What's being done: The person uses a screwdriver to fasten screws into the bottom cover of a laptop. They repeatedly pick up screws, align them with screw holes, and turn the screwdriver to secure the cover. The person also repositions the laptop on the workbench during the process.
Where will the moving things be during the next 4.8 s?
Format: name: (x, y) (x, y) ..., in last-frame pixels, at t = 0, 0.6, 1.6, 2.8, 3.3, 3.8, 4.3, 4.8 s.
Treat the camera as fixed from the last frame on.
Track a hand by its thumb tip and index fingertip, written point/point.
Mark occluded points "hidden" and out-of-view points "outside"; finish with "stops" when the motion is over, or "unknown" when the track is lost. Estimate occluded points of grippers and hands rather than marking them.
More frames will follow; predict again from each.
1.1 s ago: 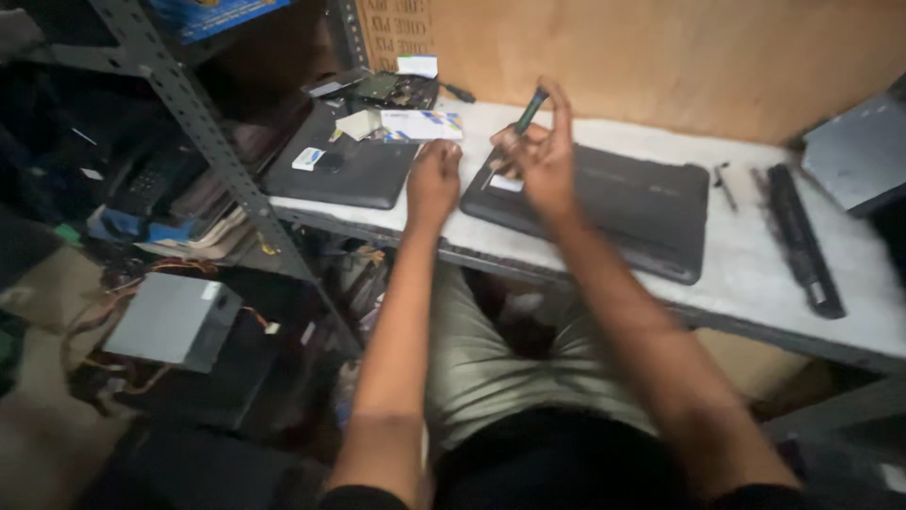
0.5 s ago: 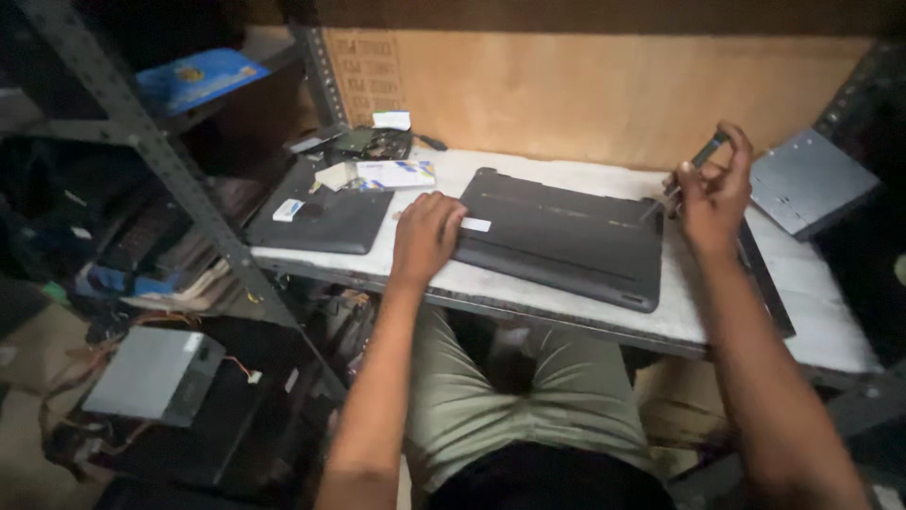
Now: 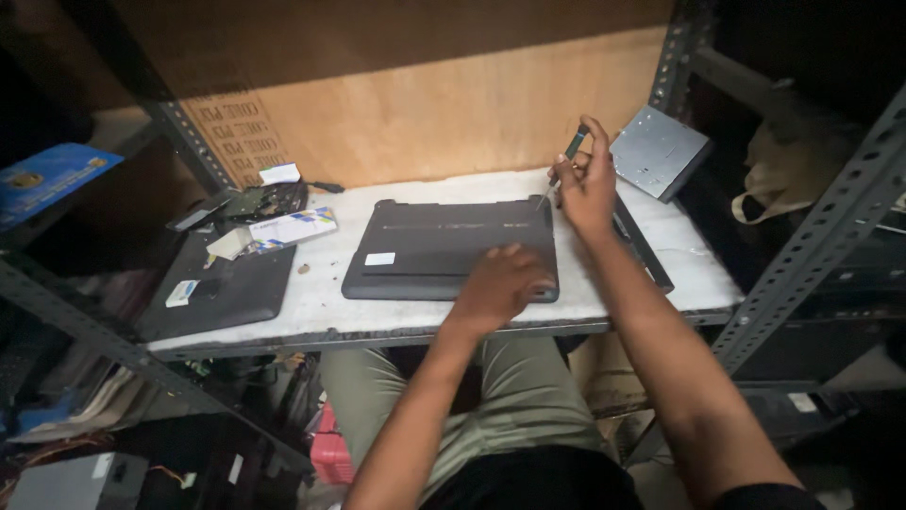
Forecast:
dark green-handled screwdriver: (568, 156) (566, 161) (573, 158) (572, 159) (615, 219) (568, 232) (550, 232) (575, 226)
left hand: (535, 289)/(547, 281) (537, 285)/(550, 280) (536, 291)/(548, 287) (539, 299)/(542, 286) (540, 300)/(541, 251) (531, 301)/(539, 257) (520, 292)/(517, 260) (506, 260)/(496, 249)
right hand: (559, 156)/(585, 116) (561, 159)/(588, 120) (569, 153)/(586, 119) (572, 150)/(601, 111) (606, 218)/(654, 172) (557, 239)/(577, 188) (554, 243)/(552, 196) (569, 228)/(599, 191)

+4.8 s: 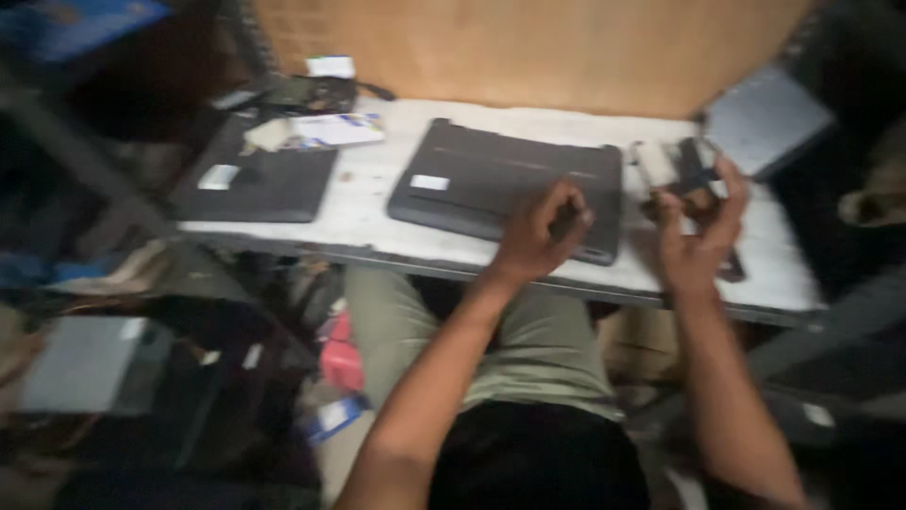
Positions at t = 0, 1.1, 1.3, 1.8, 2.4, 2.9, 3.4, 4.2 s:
dark green-handled screwdriver: (672, 191) (686, 204) (681, 206) (637, 139) (650, 114) (662, 101) (630, 136) (647, 186)
dark gray laptop with white label on bottom cover: (510, 187) (510, 187) (510, 187) (506, 187) (508, 167) (508, 154) (506, 183) (500, 180)
left hand: (578, 214)/(571, 200) (379, 163)/(377, 163) (470, 173)/(471, 171) (575, 294)/(571, 270) (574, 304)/(568, 277) (577, 297)/(570, 281) (576, 299)/(569, 280) (552, 202)/(546, 195)
right hand: (664, 192)/(718, 155) (701, 186)/(726, 155) (681, 197)/(696, 164) (617, 146)/(634, 130) (628, 109)/(628, 118) (640, 103)/(637, 90) (608, 139)/(609, 146) (656, 167)/(661, 128)

